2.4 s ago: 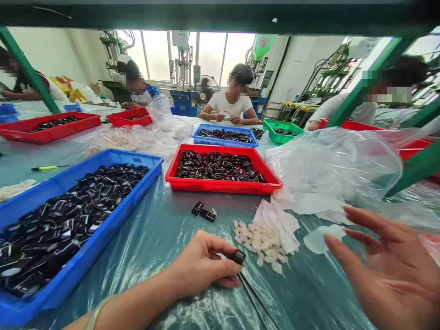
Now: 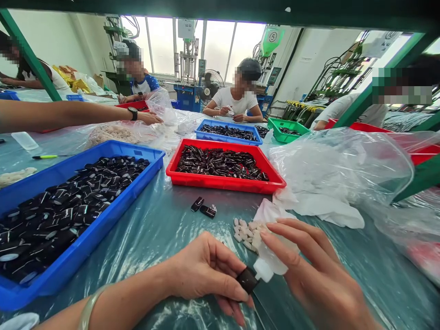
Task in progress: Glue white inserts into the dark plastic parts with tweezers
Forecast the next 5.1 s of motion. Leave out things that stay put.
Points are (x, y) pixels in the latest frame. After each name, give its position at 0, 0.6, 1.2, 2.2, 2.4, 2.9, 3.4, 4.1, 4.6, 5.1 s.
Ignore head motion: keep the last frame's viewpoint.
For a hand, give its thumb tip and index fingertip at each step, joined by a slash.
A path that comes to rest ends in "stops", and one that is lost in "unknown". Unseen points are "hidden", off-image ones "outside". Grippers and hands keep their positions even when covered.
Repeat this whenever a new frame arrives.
translucent glue squeeze bottle: (274, 258) (273, 261) (271, 260) (271, 260) (273, 261) (275, 262) (267, 256) (333, 238) stops
dark plastic shell: (247, 280) (249, 285) (249, 288) (250, 288) (249, 287) (250, 288) (250, 288) (238, 252) (238, 255) (239, 266)
left hand: (250, 300)/(256, 298) (251, 306)/(257, 303) (251, 307)/(258, 308) (253, 311)/(259, 308) (253, 308)/(259, 305) (252, 309)/(256, 309) (255, 309)/(259, 309) (252, 268)/(242, 262) (250, 260)/(246, 259) (245, 278)/(247, 272)
right hand: (295, 249)/(261, 238) (291, 262)/(259, 244) (287, 250)/(257, 241) (286, 260)/(260, 245) (289, 262)/(260, 247) (291, 256)/(263, 248) (283, 246)/(257, 239) (313, 234)/(317, 228) (271, 263)/(262, 270) (251, 261)/(253, 264)

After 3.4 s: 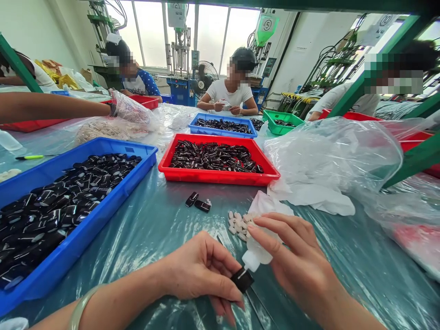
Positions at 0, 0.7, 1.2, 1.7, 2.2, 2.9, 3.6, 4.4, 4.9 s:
translucent glue squeeze bottle: (260, 247) (326, 226) (321, 227) stops
dark plastic shell: (243, 279) (231, 245) (230, 247) (233, 258) (227, 262) stops
white oval insert: hidden hidden hidden (242, 250) (229, 258) (228, 258) (231, 257) stops
tiny white insert: hidden hidden hidden hidden hidden hidden hidden (224, 221) (233, 258)
left hand: (247, 299)/(251, 298) (244, 259)/(236, 253) (242, 252)/(239, 251) (238, 269)/(241, 263) (233, 275)/(241, 271) (230, 276)/(240, 271) (233, 276)/(226, 268) (232, 278)/(230, 267) (232, 279)/(237, 272)
right hand: (275, 236)/(249, 231) (306, 222)/(310, 217) (264, 253)/(255, 260) (244, 252)/(245, 256) (236, 261)/(226, 266) (237, 262)/(224, 267) (217, 204)/(216, 206) (225, 217)/(227, 226) (234, 260)/(231, 269)

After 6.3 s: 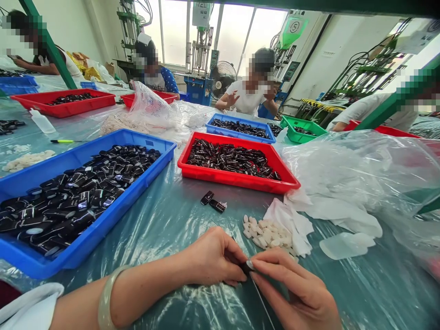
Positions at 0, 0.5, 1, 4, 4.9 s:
metal tweezers: (261, 297) (261, 297) (261, 297) hidden (269, 304)
dark plastic shell: (217, 205) (217, 205) (217, 205) (226, 204) (262, 262)
left hand: (249, 281)/(255, 275) (246, 278)/(253, 276) (253, 269)/(247, 269) (224, 208)/(225, 210) (268, 262)/(267, 266)
right hand: (257, 274)/(247, 265) (261, 276)/(247, 265) (258, 273)/(249, 249) unknown

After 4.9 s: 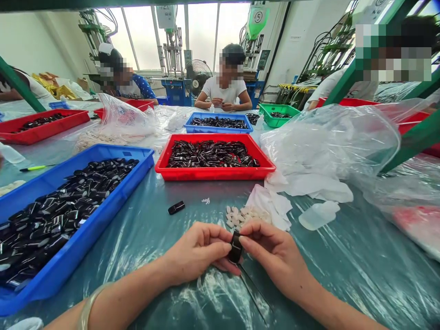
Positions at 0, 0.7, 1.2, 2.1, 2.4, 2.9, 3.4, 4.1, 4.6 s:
translucent glue squeeze bottle: (318, 215) (318, 215) (320, 215) (253, 229) (251, 233) (253, 237) (253, 243) (250, 242) (253, 244)
dark plastic shell: (235, 247) (228, 246) (230, 246) (232, 254) (233, 257) (233, 260) (234, 264) stops
left hand: (240, 247)/(243, 250) (239, 247)/(234, 244) (244, 255)/(239, 250) (241, 270)/(245, 268) (242, 273)/(245, 272) (240, 274)/(243, 276) (240, 280)/(244, 280) (242, 285)/(242, 290) (241, 282)/(244, 285)
right hand: (240, 237)/(241, 240) (252, 232)/(245, 223) (308, 217)/(323, 201) (275, 222)/(243, 212) (268, 222)/(240, 217) (269, 223)/(243, 224) (267, 235)/(244, 230) (264, 240)/(242, 232) (264, 232)/(243, 233)

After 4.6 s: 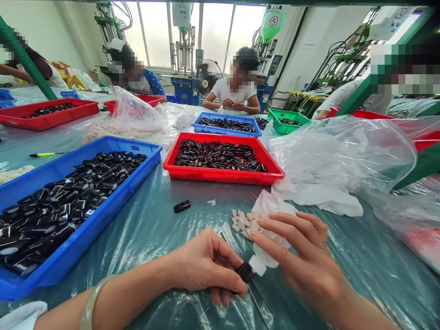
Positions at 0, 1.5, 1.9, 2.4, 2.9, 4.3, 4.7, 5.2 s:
translucent glue squeeze bottle: (269, 252) (317, 208) (321, 216) stops
dark plastic shell: (245, 272) (237, 251) (233, 245) (236, 250) (237, 255) (231, 257) stops
left hand: (250, 289)/(252, 292) (249, 268)/(245, 262) (249, 260)/(241, 254) (249, 264)/(243, 260) (243, 270)/(246, 262) (238, 269)/(238, 267) (237, 270)/(236, 269) (236, 275)/(230, 269)
right hand: (277, 239)/(253, 239) (303, 203)/(305, 208) (318, 200)/(328, 188) (244, 221)/(237, 218) (246, 232)/(242, 230) (243, 258)/(230, 264) (242, 256)/(229, 257) (203, 200)/(204, 194)

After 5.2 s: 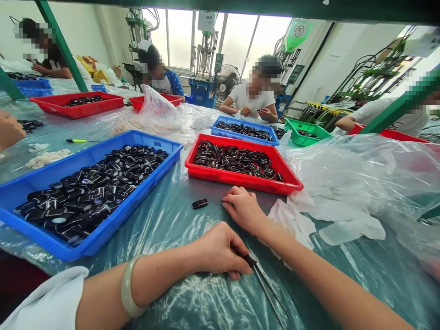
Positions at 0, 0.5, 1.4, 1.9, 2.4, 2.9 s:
tiny white insert: hidden (249, 229) (254, 252) (253, 251) hidden hidden
right hand: (220, 201)/(221, 195) (256, 226)/(252, 231) (261, 256)/(256, 259) (259, 260)/(248, 253) (259, 262)/(246, 256) (257, 262)/(244, 257)

